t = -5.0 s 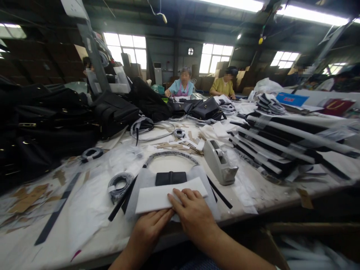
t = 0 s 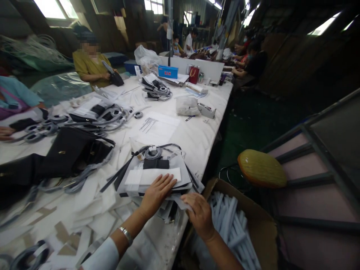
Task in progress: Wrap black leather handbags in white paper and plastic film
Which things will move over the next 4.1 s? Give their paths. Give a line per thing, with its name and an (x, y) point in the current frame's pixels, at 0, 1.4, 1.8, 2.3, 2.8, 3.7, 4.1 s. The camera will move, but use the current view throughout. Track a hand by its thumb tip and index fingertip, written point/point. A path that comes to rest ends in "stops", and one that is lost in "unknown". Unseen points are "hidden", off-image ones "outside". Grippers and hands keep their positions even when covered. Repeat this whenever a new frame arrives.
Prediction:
translucent white wrapping strip: (181, 201) (176, 181) (177, 177) (178, 182) (177, 191) (179, 214) (175, 211)
left hand: (170, 190)/(176, 180) (169, 194)/(173, 189) (169, 194)/(174, 188) (170, 194)/(175, 188) (168, 195)/(177, 187) (172, 194)/(174, 178) (172, 192)/(168, 172)
right hand: (190, 203)/(182, 201) (180, 145)/(179, 144) (179, 148)/(180, 149) (180, 177)/(177, 176) (184, 200)/(172, 192) (184, 211)/(177, 212) (178, 215)/(173, 216)

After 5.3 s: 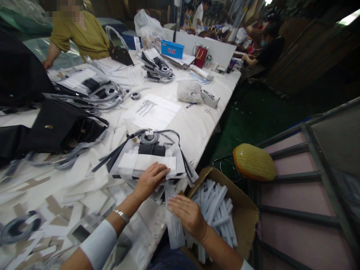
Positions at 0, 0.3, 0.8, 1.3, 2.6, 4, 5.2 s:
translucent white wrapping strip: (174, 218) (173, 219) (182, 187) (179, 175) (168, 166) (170, 174) (169, 182)
left hand: (165, 176)/(170, 170) (166, 176)/(170, 170) (167, 178)/(170, 174) (167, 178)/(169, 177) (167, 182)/(168, 171) (167, 181)/(167, 176) (165, 179)/(169, 175)
right hand: (176, 211)/(167, 209) (175, 212)/(166, 211) (179, 178)/(171, 176) (177, 168)/(170, 165) (174, 165)/(170, 164) (173, 185)/(166, 184) (170, 179)/(168, 174)

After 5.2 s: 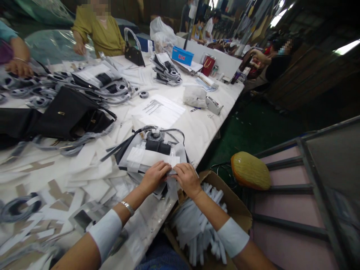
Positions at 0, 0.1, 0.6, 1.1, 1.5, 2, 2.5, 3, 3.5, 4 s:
translucent white wrapping strip: (172, 177) (172, 178) (172, 178) (173, 177) (173, 178) (176, 188) (172, 198) (177, 178) (169, 186) (173, 161)
right hand: (173, 174)/(172, 169) (173, 173)/(171, 170) (173, 171)/(171, 170) (174, 170)/(171, 168) (175, 173)/(172, 168) (183, 185)/(182, 183) (172, 197)/(177, 194) (177, 186)/(175, 177) (173, 195)/(166, 195) (171, 158)/(169, 152)

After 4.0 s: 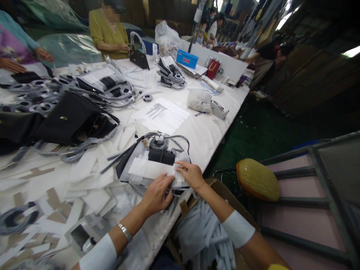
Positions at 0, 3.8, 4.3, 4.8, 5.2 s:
piece of clear tape: hidden outside (120, 252) (135, 211) (181, 175)
right hand: (176, 169)/(174, 162) outside unknown

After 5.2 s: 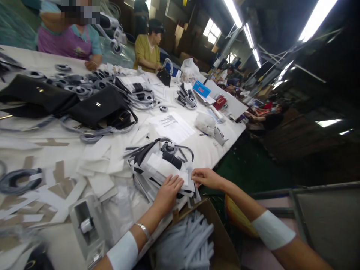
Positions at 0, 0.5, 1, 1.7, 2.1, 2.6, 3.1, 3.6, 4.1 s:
piece of clear tape: (190, 178) (180, 175) (180, 175) stops
right hand: (191, 177)/(191, 181) (183, 176)/(180, 176) (184, 176)/(182, 173) (180, 173)/(180, 168) (181, 169)/(181, 168) (179, 167)/(179, 163) (180, 165)/(179, 163) (183, 174)/(179, 166) (177, 162)/(177, 161)

